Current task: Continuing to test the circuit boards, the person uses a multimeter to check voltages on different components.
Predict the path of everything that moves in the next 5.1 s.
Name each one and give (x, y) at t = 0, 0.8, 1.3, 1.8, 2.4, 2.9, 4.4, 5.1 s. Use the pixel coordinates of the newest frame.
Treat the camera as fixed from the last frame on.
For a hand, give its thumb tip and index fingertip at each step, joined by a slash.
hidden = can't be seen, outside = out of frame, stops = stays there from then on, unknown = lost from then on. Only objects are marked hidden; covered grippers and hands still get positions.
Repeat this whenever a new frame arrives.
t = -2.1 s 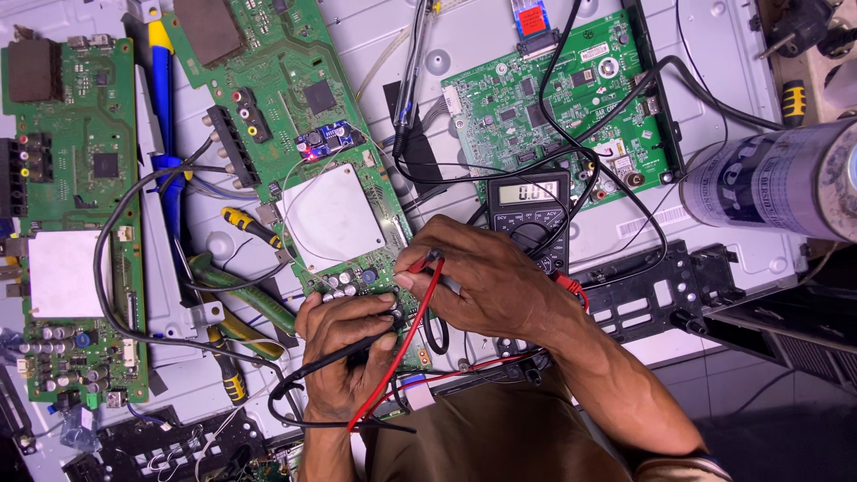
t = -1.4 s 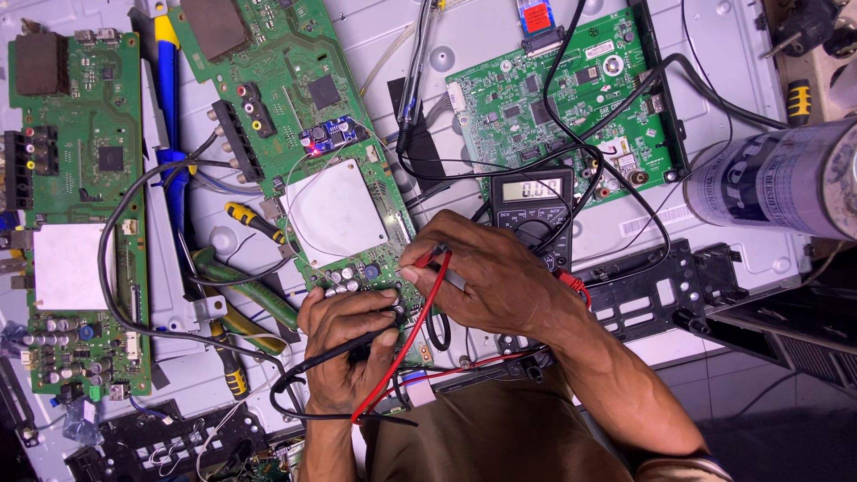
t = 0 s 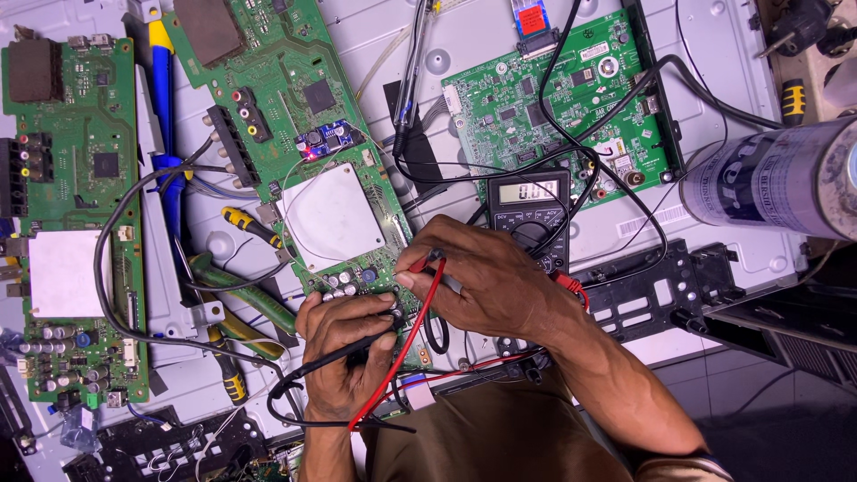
red multimeter probe: (422, 264) (423, 263) (432, 259) (439, 257) (424, 278) stops
right hand: (404, 272)/(402, 271) (405, 274)/(406, 272) (412, 272)/(413, 265) (416, 268)/(420, 265) (406, 283)/(401, 279) stops

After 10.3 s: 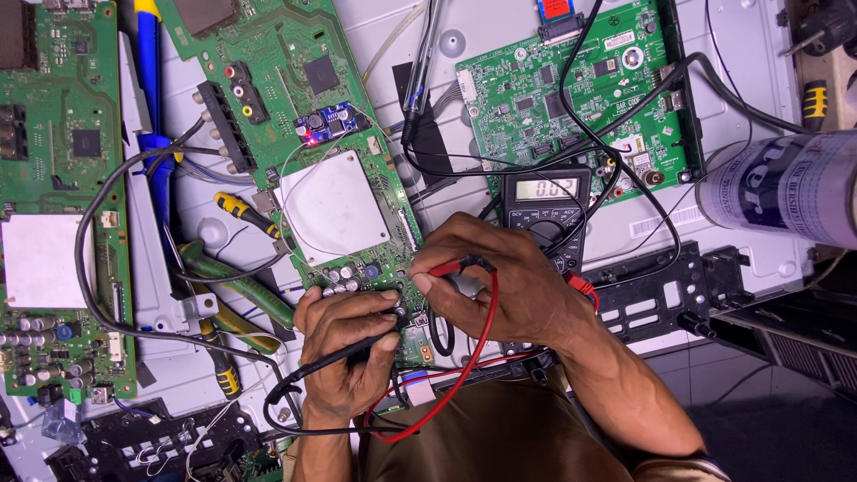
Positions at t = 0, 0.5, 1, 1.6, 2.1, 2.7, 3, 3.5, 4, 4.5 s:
red multimeter probe: (446, 268) (443, 267) (447, 262) (445, 258) (438, 264) (432, 279) (429, 283) (427, 286) (427, 288) (435, 277)
right hand: (421, 275)/(418, 274) (414, 273)/(410, 264) (423, 263)/(428, 267) (421, 272)/(424, 269) (421, 282)/(430, 274) (408, 289)/(412, 281) (407, 290)/(411, 284) (410, 291)/(414, 288) (426, 289)/(422, 287) (414, 287)/(420, 279)

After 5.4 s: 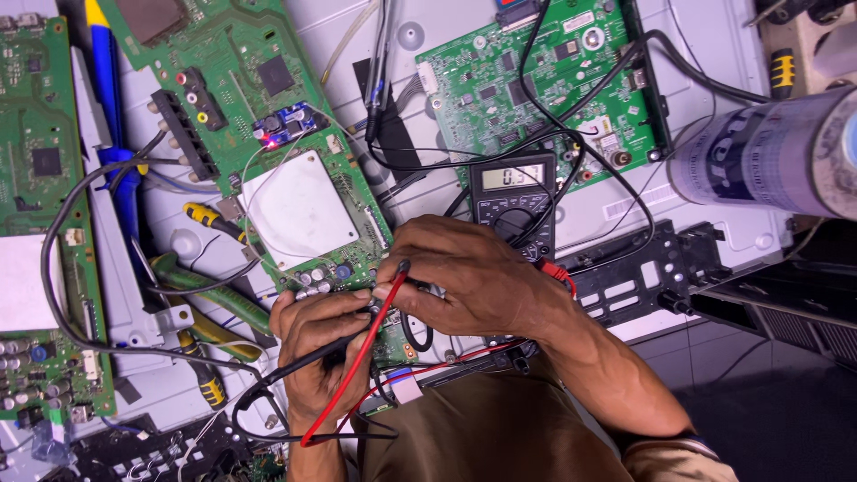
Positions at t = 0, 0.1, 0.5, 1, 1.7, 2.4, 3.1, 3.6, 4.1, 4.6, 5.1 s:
right hand: (384, 284)/(382, 277) (391, 284)/(384, 276) (391, 281)/(390, 276) (392, 283)/(387, 273) (380, 284)/(385, 278) (380, 282)/(389, 272) (380, 286)/(385, 277) (381, 286)/(384, 278) (382, 286)/(384, 277) (398, 284)/(400, 272) (398, 285)/(400, 274)

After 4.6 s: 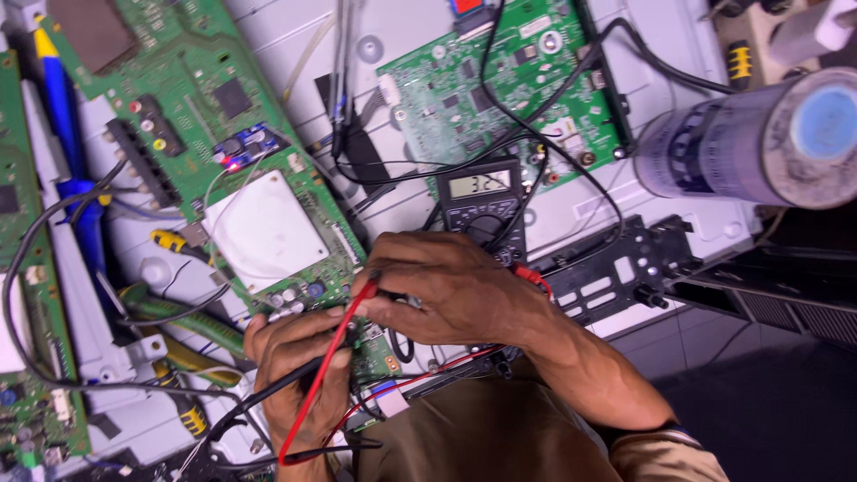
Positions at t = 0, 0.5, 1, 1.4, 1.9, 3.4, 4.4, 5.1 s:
right hand: (364, 302)/(367, 289) (364, 303)/(367, 292) (363, 301)/(368, 290) (362, 303)/(363, 290) (357, 303)/(351, 298) (355, 303)/(363, 295) (353, 301)/(367, 295) (351, 305)/(363, 300)

